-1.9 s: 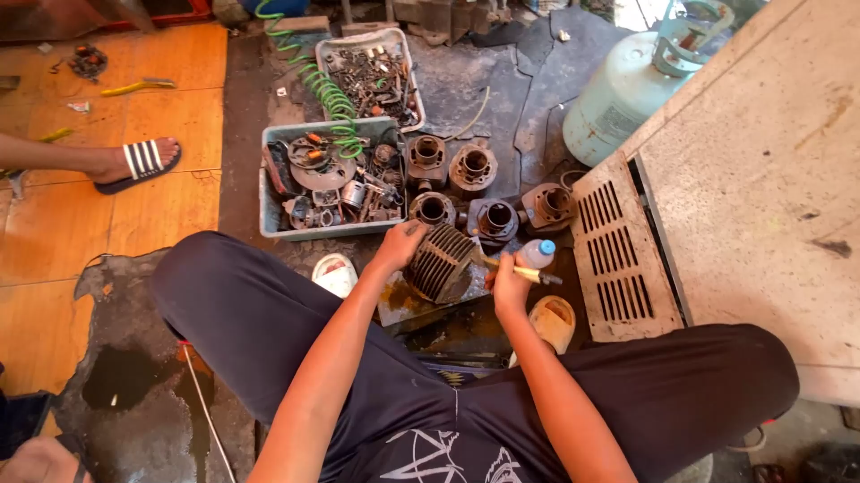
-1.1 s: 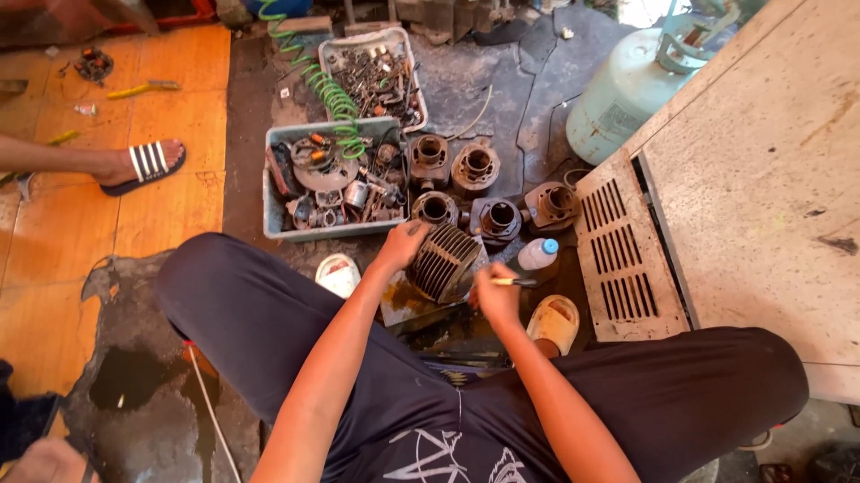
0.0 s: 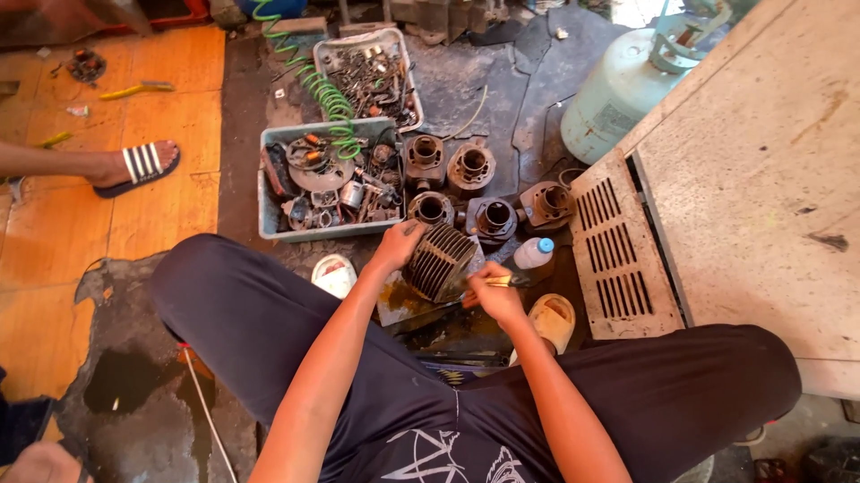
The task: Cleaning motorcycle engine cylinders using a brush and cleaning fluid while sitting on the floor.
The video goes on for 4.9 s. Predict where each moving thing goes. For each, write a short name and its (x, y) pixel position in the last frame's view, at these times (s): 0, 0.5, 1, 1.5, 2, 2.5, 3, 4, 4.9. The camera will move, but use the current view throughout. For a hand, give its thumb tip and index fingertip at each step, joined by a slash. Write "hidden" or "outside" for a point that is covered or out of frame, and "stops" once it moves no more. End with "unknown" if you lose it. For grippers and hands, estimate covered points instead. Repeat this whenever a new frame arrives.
yellow-handled paintbrush: (489, 283) (517, 260) (486, 271) (491, 269) (483, 280) (490, 270) (499, 240) (498, 246) (479, 251)
left hand: (425, 223)/(415, 221) (426, 225)/(419, 224) (432, 221)/(416, 227) (423, 226)/(421, 231) (415, 238)/(417, 228) (417, 227)/(417, 234) stops
right hand: (465, 279)/(470, 281) (499, 243)/(501, 259) (473, 248)/(473, 257) (477, 247)/(477, 262) (466, 256)/(469, 276) (486, 247)/(478, 252) (488, 226)/(482, 242) (477, 233)/(478, 250) (464, 250)/(466, 258)

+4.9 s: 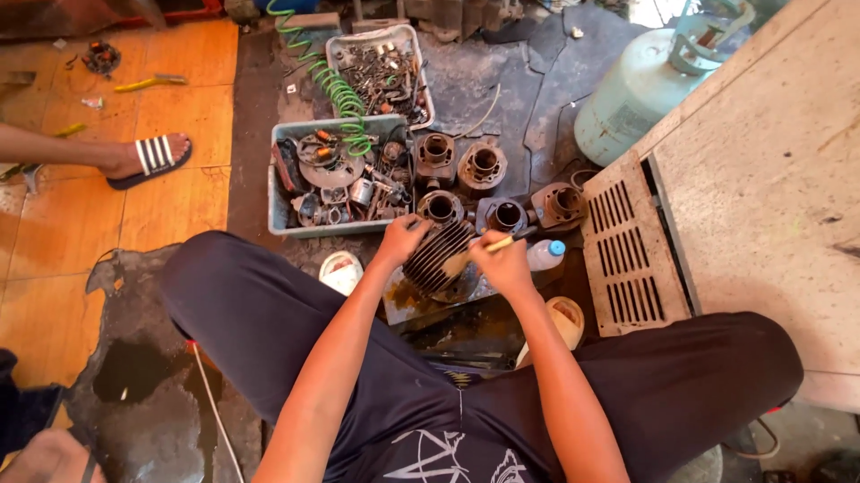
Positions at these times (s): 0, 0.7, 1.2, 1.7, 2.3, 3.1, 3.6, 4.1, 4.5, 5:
yellow-handled paintbrush: (489, 250) (482, 259) (448, 279) (448, 279) (468, 239) (491, 227) (455, 242) (425, 293) (430, 294) (441, 285)
right hand: (474, 248)/(475, 256) (464, 244)/(467, 256) (433, 272)/(447, 284) (428, 272)/(440, 285) (454, 235)/(456, 241) (476, 220)/(483, 234) (443, 246)/(446, 249) (414, 268)/(425, 282) (418, 262)/(426, 274) (427, 261)/(438, 270)

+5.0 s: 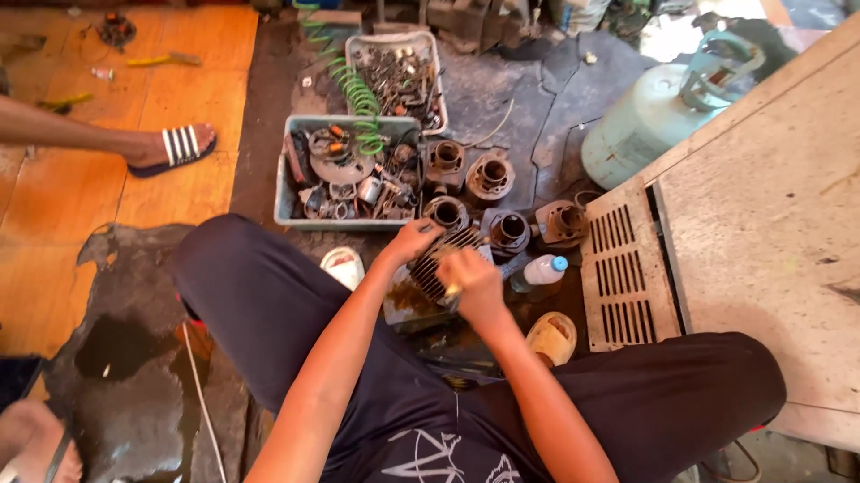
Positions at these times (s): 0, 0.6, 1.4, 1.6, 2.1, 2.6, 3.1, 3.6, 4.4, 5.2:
yellow-handled paintbrush: (450, 286) (505, 231) (494, 248) (509, 256) (476, 279) (471, 276) (459, 293) (454, 314) (523, 260) (520, 250)
right hand: (439, 261)/(449, 271) (487, 226)/(491, 238) (476, 244)/(479, 253) (489, 243)/(492, 257) (454, 274)/(463, 285) (443, 269)/(454, 280) (436, 281)/(440, 288) (429, 293)/(435, 297) (505, 243)/(508, 258) (514, 228)/(511, 240)

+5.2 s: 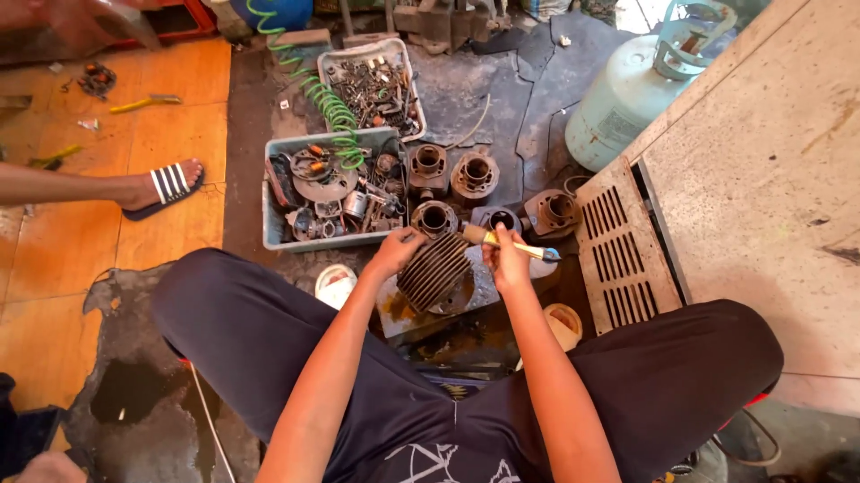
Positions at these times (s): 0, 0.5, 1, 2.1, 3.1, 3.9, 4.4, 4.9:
yellow-handled paintbrush: (509, 244) (501, 282) (501, 281) (513, 255) (484, 247) (490, 247) stops
left hand: (429, 237)/(429, 241) (428, 226)/(413, 232) (424, 232)/(414, 234) (426, 233)/(427, 236) stops
right hand: (500, 222)/(498, 235) (494, 265)/(481, 270) (478, 261)/(476, 268) (502, 233)/(496, 232) (472, 243)/(469, 241) (476, 238)/(469, 239) (479, 233)/(477, 233) (468, 242)/(466, 240)

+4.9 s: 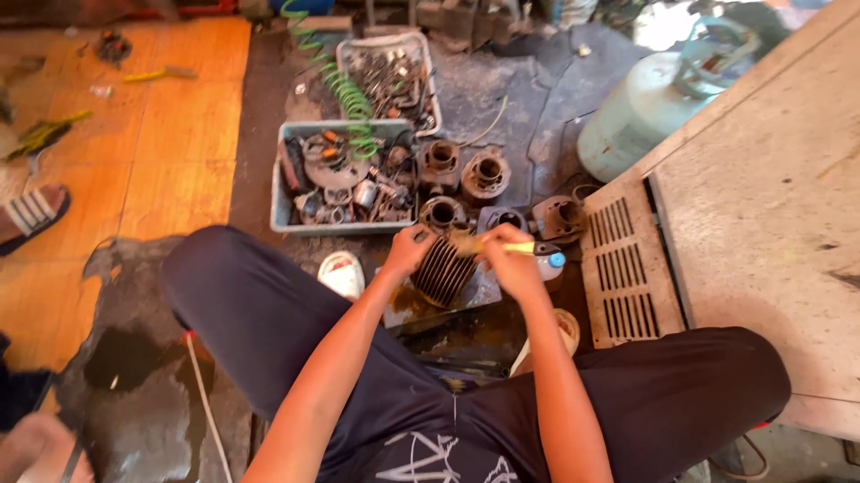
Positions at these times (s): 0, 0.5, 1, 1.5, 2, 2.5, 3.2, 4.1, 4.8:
yellow-handled paintbrush: (508, 247) (499, 248) (494, 249) (487, 248) (509, 245) (513, 240) (523, 240) (482, 286) (441, 307)
right hand: (481, 244)/(478, 242) (472, 242)/(466, 240) (478, 237)/(474, 236) (471, 241)/(470, 244) (487, 239)/(480, 241) (497, 231)/(491, 234) (499, 231)/(495, 237) (461, 279)/(460, 285) (427, 300)/(433, 293)

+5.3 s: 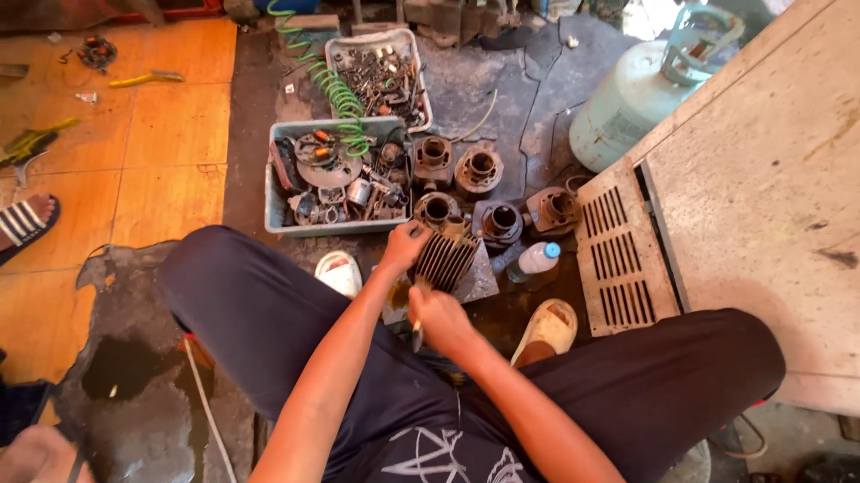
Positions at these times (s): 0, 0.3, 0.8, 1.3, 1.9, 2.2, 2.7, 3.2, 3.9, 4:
yellow-handled paintbrush: (418, 319) (426, 306) (417, 318) (518, 245) (523, 265) (514, 273) (491, 289) (491, 287) (509, 278) (525, 263)
right hand: (411, 310)/(419, 304) (412, 299)/(420, 293) (414, 312)/(419, 303) (502, 234)/(496, 237) (501, 248)/(498, 257) (492, 257)/(486, 260) (471, 286)/(470, 293) (470, 285)/(467, 288) (483, 262)/(482, 268) (509, 242)/(509, 246)

